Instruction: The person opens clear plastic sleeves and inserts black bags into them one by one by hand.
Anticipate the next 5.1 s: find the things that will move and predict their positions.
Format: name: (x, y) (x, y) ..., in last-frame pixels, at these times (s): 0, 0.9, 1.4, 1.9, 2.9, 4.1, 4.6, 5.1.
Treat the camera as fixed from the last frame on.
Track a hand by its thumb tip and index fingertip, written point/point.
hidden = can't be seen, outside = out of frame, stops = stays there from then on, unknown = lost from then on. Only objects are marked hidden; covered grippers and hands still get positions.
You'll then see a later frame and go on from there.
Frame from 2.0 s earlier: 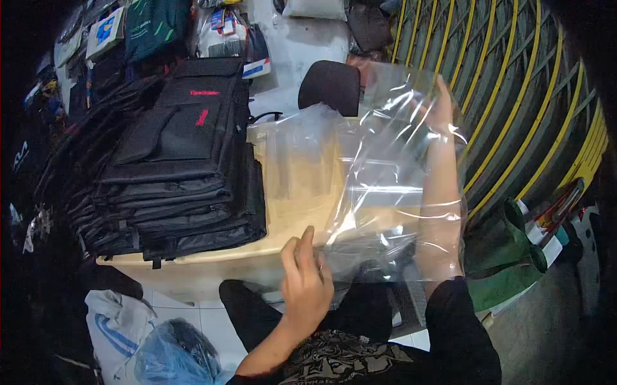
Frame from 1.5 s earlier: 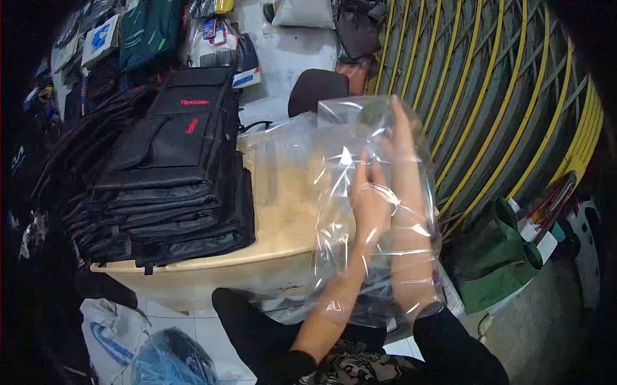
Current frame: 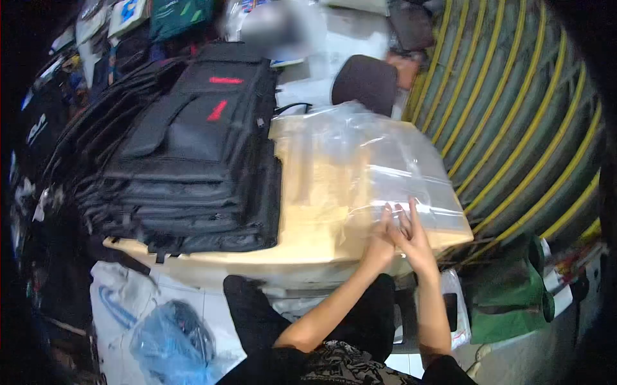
clear plastic sleeve: (390, 175) (241, 236) (241, 236) (241, 236) (241, 236) (241, 236) (410, 249) (413, 258)
black bag with red ViewSonic logo: (183, 135) (183, 135) (183, 135) (185, 160) (207, 244) (435, 321) (402, 289) (402, 257)
left hand: (392, 223)/(386, 208) (165, 240)/(168, 223) (135, 205)/(142, 200) (116, 197)/(102, 208) (162, 329)/(110, 337) (341, 262)/(339, 240) (360, 232)/(362, 225) (389, 241)/(392, 236)
right hand: (391, 234)/(411, 203) (193, 181)/(188, 152) (198, 209)/(179, 177) (199, 250)/(178, 218) (193, 319)/(213, 260) (441, 361)/(444, 313) (396, 298)/(414, 254) (388, 237)/(418, 199)

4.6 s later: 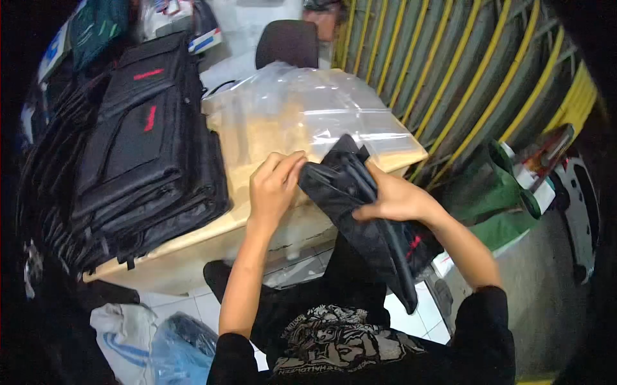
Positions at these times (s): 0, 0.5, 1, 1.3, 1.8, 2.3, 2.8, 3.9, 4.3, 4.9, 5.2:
clear plastic sleeve: (323, 118) (313, 105) (278, 114) (296, 115) (335, 117) (387, 107) (328, 115) (328, 149) (324, 143) (322, 131) (321, 123)
black bag with red ViewSonic logo: (371, 219) (361, 190) (324, 175) (336, 178) (343, 178) (345, 145) (325, 136) (316, 142) stops
left hand: (299, 162)/(299, 153) (331, 161)/(331, 155) (311, 179)/(308, 165) (313, 184)/(314, 172) (324, 189)/(326, 177) (344, 189)/(347, 171) (351, 240)/(357, 221) (302, 109)/(288, 103) (302, 109)/(288, 102) (318, 145)/(303, 124) (291, 174)/(272, 157)
right hand: (360, 218)/(364, 171) (333, 165)/(354, 122) (321, 123)/(325, 99) (342, 174)/(330, 155) (370, 234)/(363, 224) (345, 190)/(345, 187) (351, 157)/(338, 160) (316, 102)/(320, 94) (318, 105)/(323, 97) (334, 148)/(334, 125) (374, 140)/(381, 133)

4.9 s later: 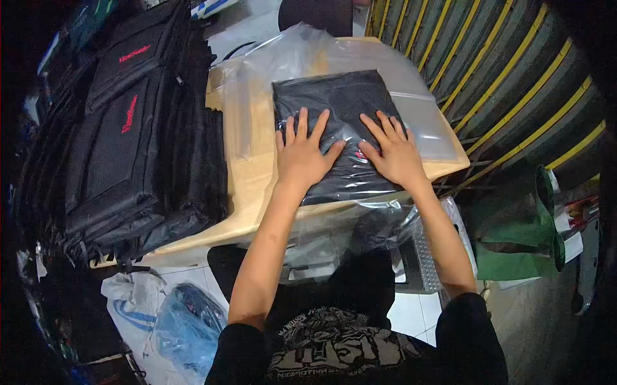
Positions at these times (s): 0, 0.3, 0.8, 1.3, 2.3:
clear plastic sleeve: (343, 162) (344, 174) (339, 184) (332, 191) (372, 200)
black bag with red ViewSonic logo: (339, 135) (341, 147) (337, 167) (332, 179) (376, 189)
left hand: (341, 142)/(324, 111) (301, 186)/(279, 161) (279, 244)/(276, 236) (277, 257)/(281, 266) (294, 314)/(285, 306)
right hand: (362, 147)/(365, 117) (415, 149)/(425, 138) (409, 228)/(403, 231) (398, 257)/(394, 266) (370, 276)/(367, 277)

